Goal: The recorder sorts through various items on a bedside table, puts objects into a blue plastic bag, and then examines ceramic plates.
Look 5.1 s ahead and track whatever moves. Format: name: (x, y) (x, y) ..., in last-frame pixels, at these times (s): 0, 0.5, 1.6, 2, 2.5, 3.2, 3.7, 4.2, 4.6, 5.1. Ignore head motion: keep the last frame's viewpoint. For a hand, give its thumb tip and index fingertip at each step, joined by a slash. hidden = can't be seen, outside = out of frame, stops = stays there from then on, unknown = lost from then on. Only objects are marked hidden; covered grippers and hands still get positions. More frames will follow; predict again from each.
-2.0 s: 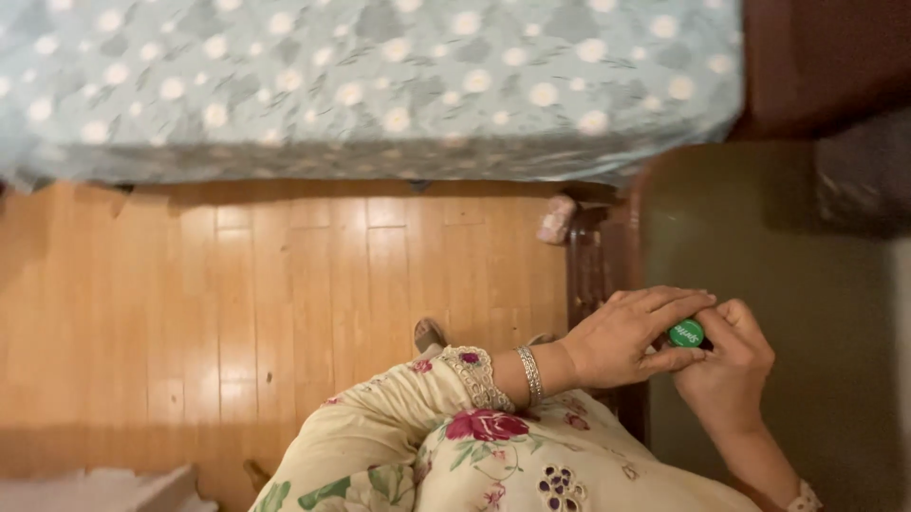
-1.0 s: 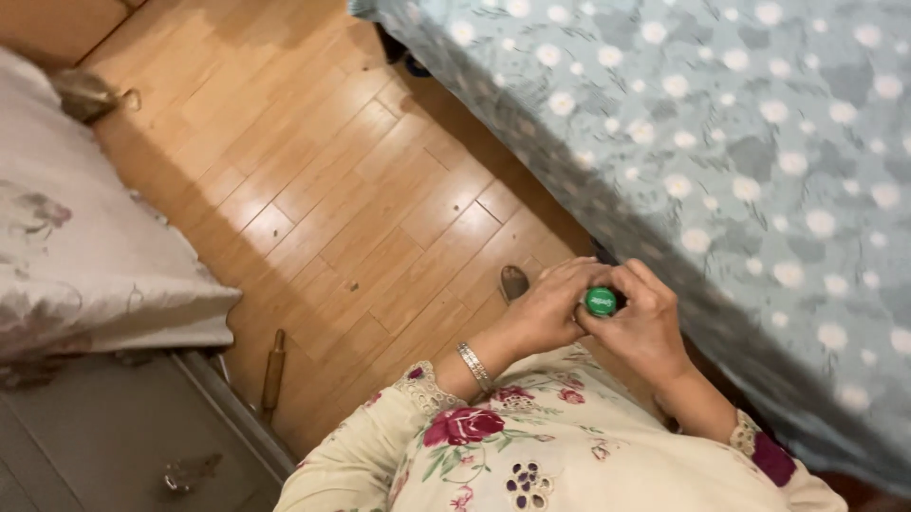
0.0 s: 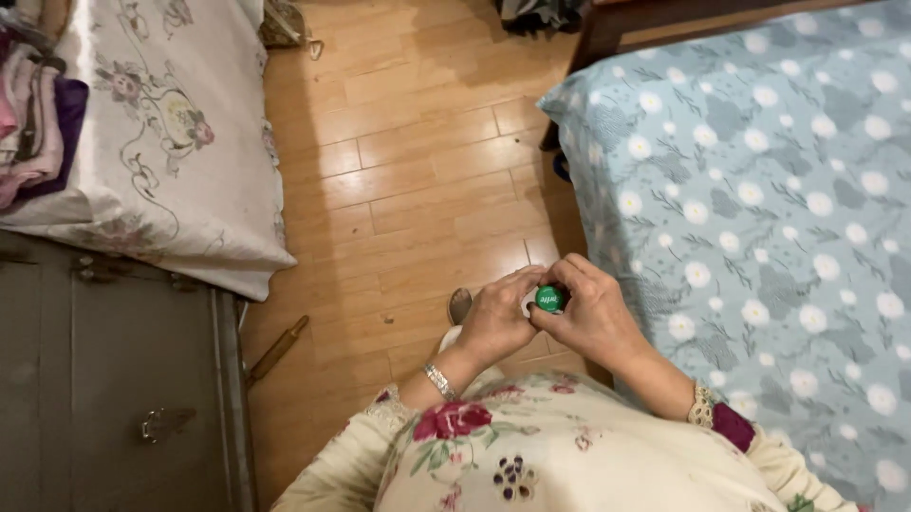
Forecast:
clear plastic bottle with green Sprite cap: (542, 303) (480, 172) outside outside outside outside outside outside outside outside
left hand: (543, 308)/(548, 276) (456, 143)/(465, 115) outside outside outside outside outside outside outside outside
right hand: (540, 303)/(551, 282) (456, 142)/(464, 120) outside outside outside outside outside outside outside outside

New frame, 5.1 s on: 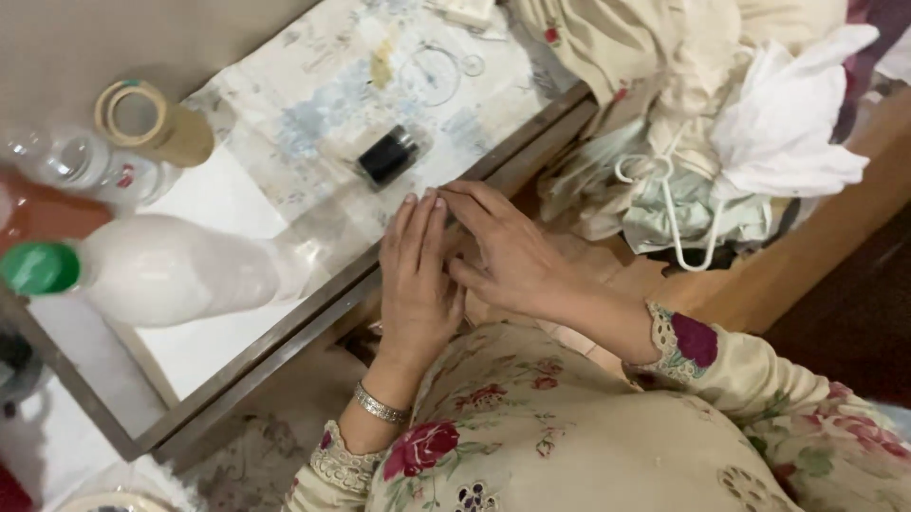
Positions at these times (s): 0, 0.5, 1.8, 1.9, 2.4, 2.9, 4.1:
left hand: (453, 263)/(439, 200) (672, 312)/(724, 253) outside outside outside outside outside
right hand: (455, 267)/(444, 193) (695, 303)/(718, 251) outside outside outside outside outside

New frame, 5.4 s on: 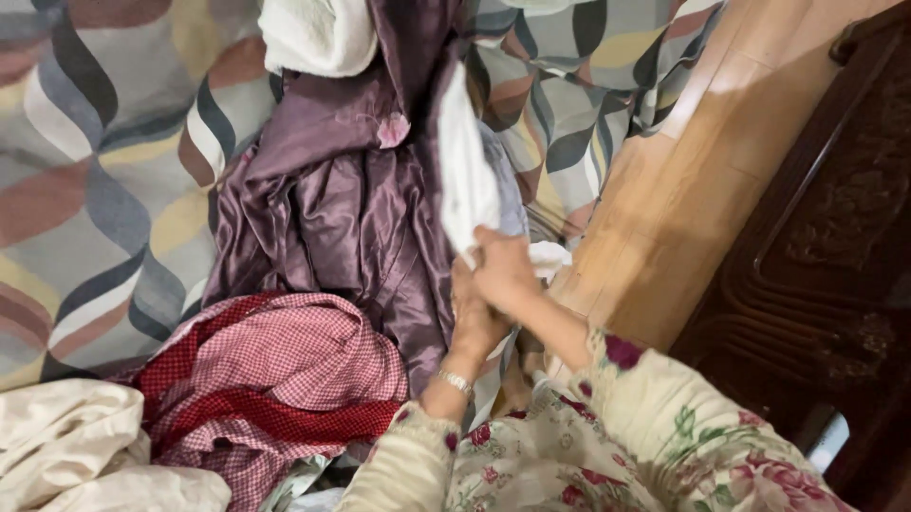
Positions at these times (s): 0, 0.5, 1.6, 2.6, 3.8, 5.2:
white towel: (467, 171) (394, 182) (420, 230) (426, 475) outside outside
left hand: (516, 309)/(478, 251) (359, 315)/(361, 300) (455, 431)/(314, 384) outside outside outside
right hand: (472, 252)/(476, 238) (373, 364)/(355, 342) (307, 447)/(315, 419) (462, 313)/(429, 316) outside outside

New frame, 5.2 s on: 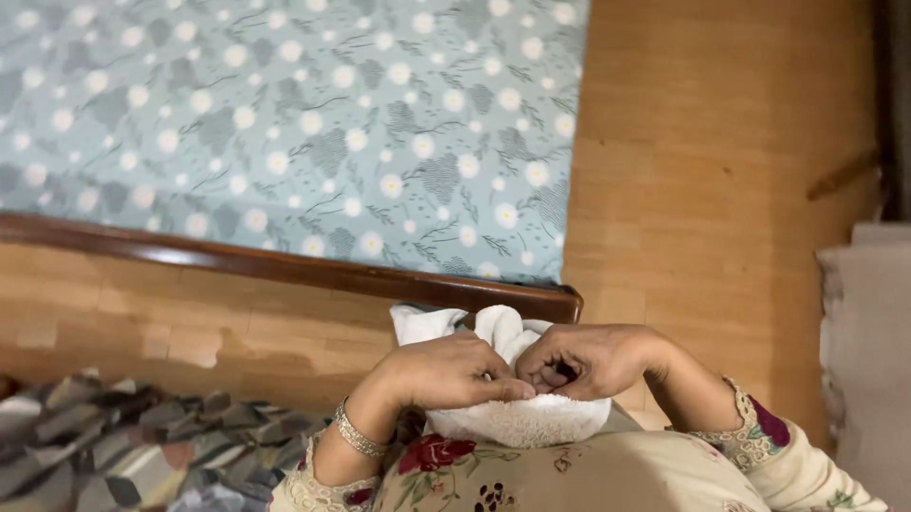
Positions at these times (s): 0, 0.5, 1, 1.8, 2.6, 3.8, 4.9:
white towel: (498, 377) (589, 402) (848, 383) outside outside outside outside
left hand: (523, 396)/(511, 397) (621, 404)/(610, 397) (909, 390)/outside outside outside outside outside
right hand: (553, 406)/(550, 400) (625, 426)/(601, 404) (904, 389)/outside outside outside outside outside

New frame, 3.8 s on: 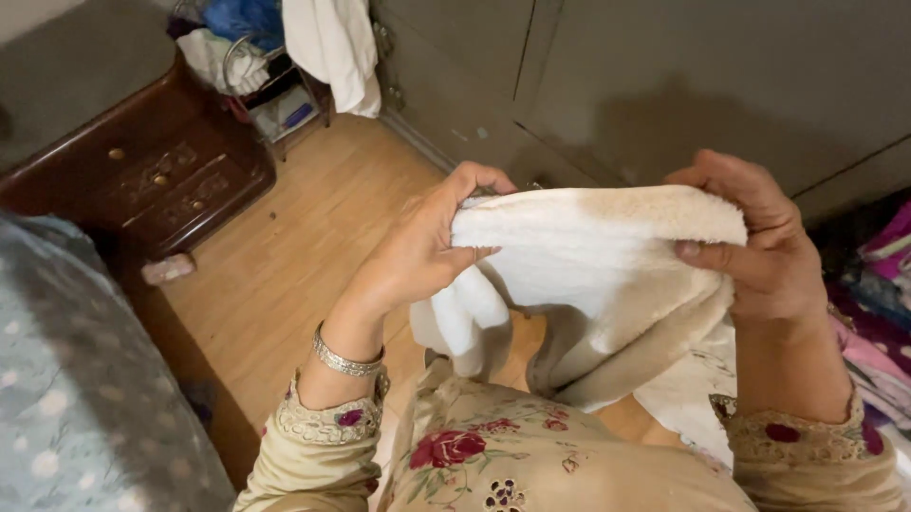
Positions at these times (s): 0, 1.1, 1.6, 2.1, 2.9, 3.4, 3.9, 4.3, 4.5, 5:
white towel: (584, 277) (492, 15) outside outside outside outside outside outside (544, 14) (496, 31)
left hand: (497, 246)/(505, 192) outside outside outside outside outside outside (451, 43)/(457, 12) (452, 85)/(442, 61) (450, 141)/(446, 143)
right hand: (680, 258)/(700, 179) outside outside outside outside outside outside (485, 60)/(501, 57) (478, 79)/(496, 83) (464, 160)/(478, 167)

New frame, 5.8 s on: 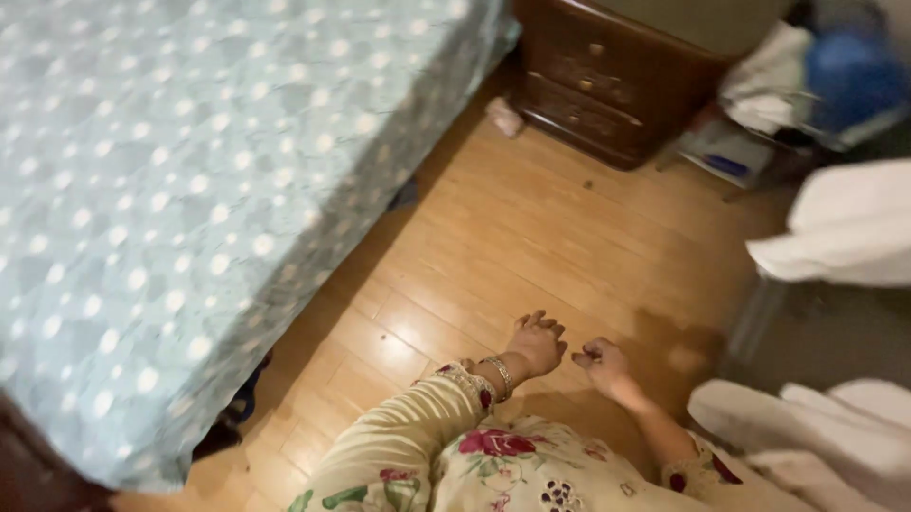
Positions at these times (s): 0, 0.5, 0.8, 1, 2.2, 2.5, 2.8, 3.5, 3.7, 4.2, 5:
left hand: (563, 346)/(559, 330) (428, 281)/(422, 262) (359, 286)/(348, 272) (330, 294)/(314, 283) outside outside outside outside outside outside outside
right hand: (574, 355)/(585, 351) (440, 291)/(450, 267) (392, 289)/(396, 263) (363, 288)/(360, 263) outside/(103, 511) outside outside outside outside outside outside

